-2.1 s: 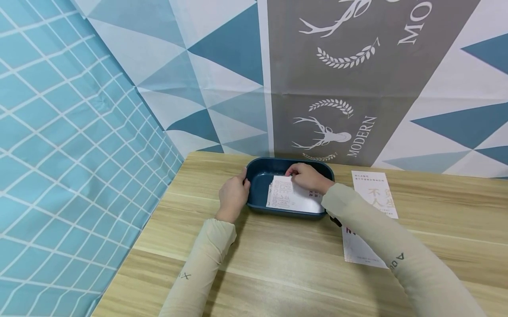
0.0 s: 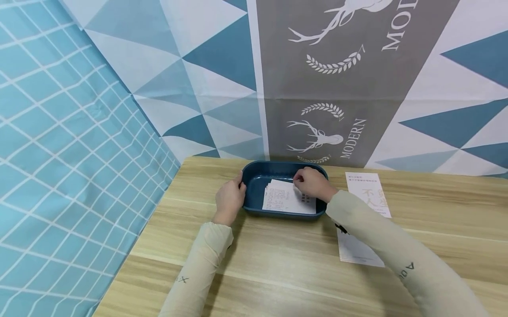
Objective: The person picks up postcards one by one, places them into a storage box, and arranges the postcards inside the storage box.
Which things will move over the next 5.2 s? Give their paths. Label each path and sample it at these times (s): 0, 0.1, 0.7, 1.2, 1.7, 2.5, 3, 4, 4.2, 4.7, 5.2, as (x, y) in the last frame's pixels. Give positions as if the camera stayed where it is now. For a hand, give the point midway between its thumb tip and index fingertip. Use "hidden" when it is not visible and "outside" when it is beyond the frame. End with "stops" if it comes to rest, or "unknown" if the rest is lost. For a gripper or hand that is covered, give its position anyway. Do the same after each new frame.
right hand: (290, 183) (292, 182) (310, 169) (338, 168) (359, 171) (372, 185) (373, 192) (372, 192) (372, 192) (376, 187) (386, 179)

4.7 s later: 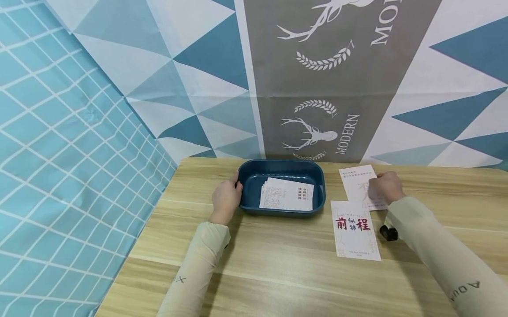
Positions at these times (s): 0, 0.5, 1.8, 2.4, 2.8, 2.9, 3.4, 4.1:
white postcard with gold characters: (363, 188) (366, 185) (382, 180) (375, 182) (370, 183) (368, 182) (362, 182) (354, 183)
right hand: (372, 182) (381, 174) (392, 161) (378, 160) (370, 160) (368, 160) (358, 160) (345, 161)

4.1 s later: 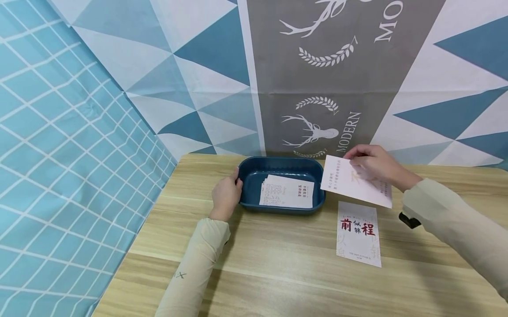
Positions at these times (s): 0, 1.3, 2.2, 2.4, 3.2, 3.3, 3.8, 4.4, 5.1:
white postcard with gold characters: (357, 180) (343, 178) (331, 175) (329, 175) (320, 175) (319, 175) (314, 176) (306, 176) (303, 176)
right hand: (346, 159) (328, 158) (317, 155) (314, 155) (306, 156) (305, 156) (300, 157) (293, 157) (290, 157)

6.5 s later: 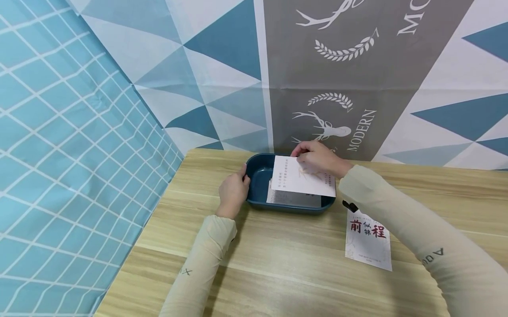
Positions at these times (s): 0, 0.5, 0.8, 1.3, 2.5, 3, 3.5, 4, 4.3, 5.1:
white postcard with gold characters: (304, 176) (300, 177) (299, 178) (296, 180) (296, 188) stops
right hand: (292, 158) (289, 158) (287, 160) (286, 162) (287, 170) (286, 175) (285, 177) (287, 181) (289, 183) (294, 175)

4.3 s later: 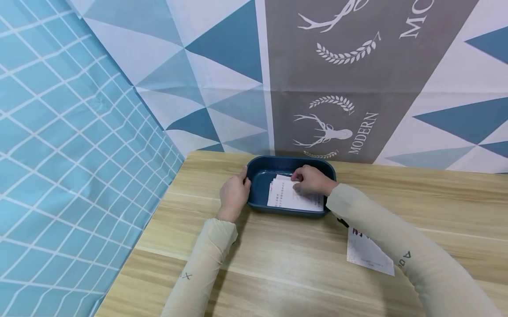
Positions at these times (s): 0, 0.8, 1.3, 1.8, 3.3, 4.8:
white postcard with large red characters: (367, 249) (367, 249) (367, 249) (367, 249) (379, 241) (388, 239)
right hand: (290, 185) (295, 178) (322, 171) (351, 180) (388, 225) (385, 230)

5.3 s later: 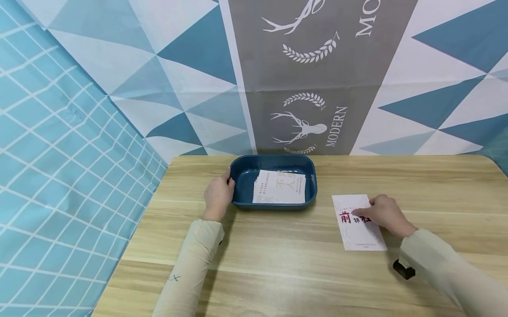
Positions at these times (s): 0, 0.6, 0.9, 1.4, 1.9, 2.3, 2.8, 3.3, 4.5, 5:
white postcard with large red characters: (358, 222) (360, 221) (360, 218) (370, 211) (367, 200) (359, 193) (350, 185) (340, 181) (311, 173) (306, 172)
right hand: (358, 216) (358, 204) (359, 195) (359, 185) (351, 174) (338, 170) (327, 165) (316, 161) (289, 157) (285, 155)

